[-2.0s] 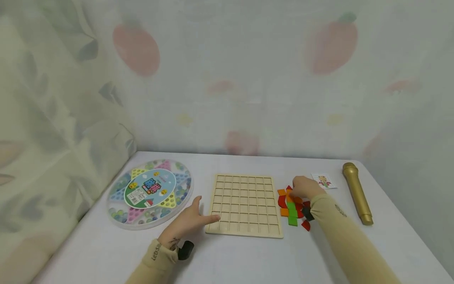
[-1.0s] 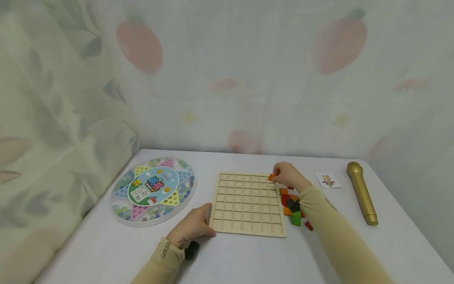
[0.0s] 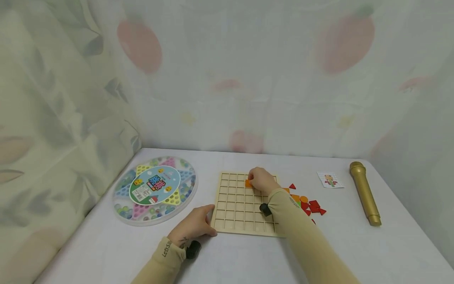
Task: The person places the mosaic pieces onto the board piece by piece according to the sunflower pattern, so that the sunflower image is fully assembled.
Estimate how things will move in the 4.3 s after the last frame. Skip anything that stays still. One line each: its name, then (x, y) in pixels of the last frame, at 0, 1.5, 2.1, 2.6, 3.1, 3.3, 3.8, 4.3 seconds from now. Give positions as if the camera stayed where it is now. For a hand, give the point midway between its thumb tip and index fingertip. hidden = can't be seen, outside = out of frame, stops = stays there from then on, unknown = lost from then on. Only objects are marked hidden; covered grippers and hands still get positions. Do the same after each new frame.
red triangular tile: (292, 187) hidden (277, 177) (245, 181) (241, 183) stops
right hand: (244, 182) (287, 187) (274, 180) (241, 181) (237, 182) (236, 183) (235, 183) (247, 169)

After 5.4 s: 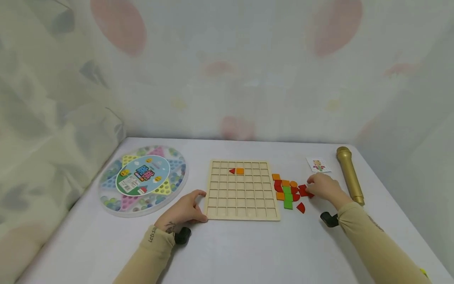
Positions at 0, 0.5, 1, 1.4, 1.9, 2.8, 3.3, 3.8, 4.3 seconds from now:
red triangular tile: hidden (311, 194) (284, 166) (256, 163) (247, 170) stops
right hand: (303, 188) (308, 197) (278, 169) (251, 166) (242, 169) (242, 170) (274, 164) (289, 184) (287, 184)

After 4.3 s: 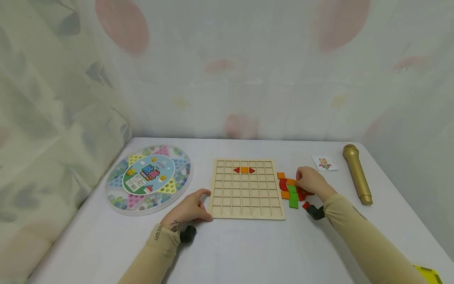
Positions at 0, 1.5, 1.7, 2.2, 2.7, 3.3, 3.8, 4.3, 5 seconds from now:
orange round tile: (298, 181) (244, 177) stops
orange square tile: (281, 175) (281, 175) (281, 175) (281, 175) (281, 175) (268, 161) (238, 173) (236, 177) (235, 177)
right hand: (292, 183) (241, 176) (241, 177) (263, 164) (275, 176) (264, 164) (234, 172) stops

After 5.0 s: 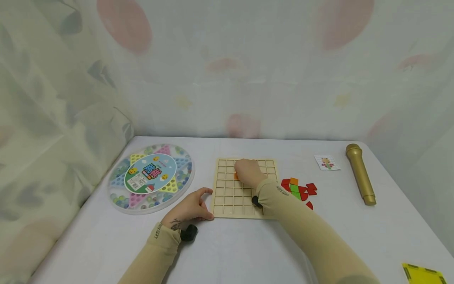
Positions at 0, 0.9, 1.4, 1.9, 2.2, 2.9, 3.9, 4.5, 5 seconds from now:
orange square tile: (294, 181) (294, 181) (294, 181) (278, 170) (263, 170) (255, 176) stops
right hand: (235, 173) (289, 179) (290, 183) (275, 172) (260, 171) (251, 175) (275, 171) (300, 186) (307, 185)

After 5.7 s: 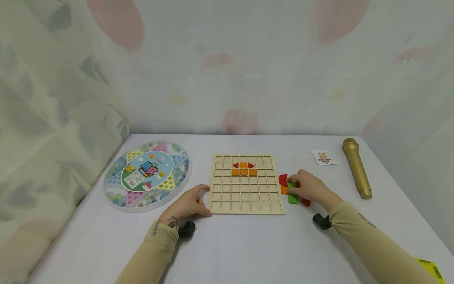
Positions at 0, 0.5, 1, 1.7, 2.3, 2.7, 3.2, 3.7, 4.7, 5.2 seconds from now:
orange square tile: (284, 190) (285, 190) (286, 190) (249, 177) (244, 180) stops
red triangular tile: (284, 177) (284, 177) (284, 177) (284, 177) (284, 177) (284, 177) (284, 176) (285, 175) (256, 177) (253, 179)
right hand: (284, 189) (282, 194) (284, 192) (245, 175) (242, 178) (242, 177) (264, 164) (281, 176) (252, 175) (249, 179)

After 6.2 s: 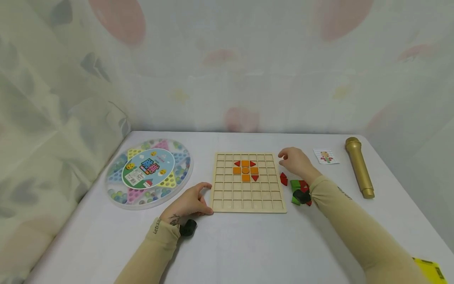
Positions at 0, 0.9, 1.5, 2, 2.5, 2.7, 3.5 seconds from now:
red triangular tile: (282, 177) (284, 176) (246, 168) (238, 178) stops
right hand: (274, 161) (281, 176) (243, 171) (233, 179) (232, 179) (232, 179) (276, 157)

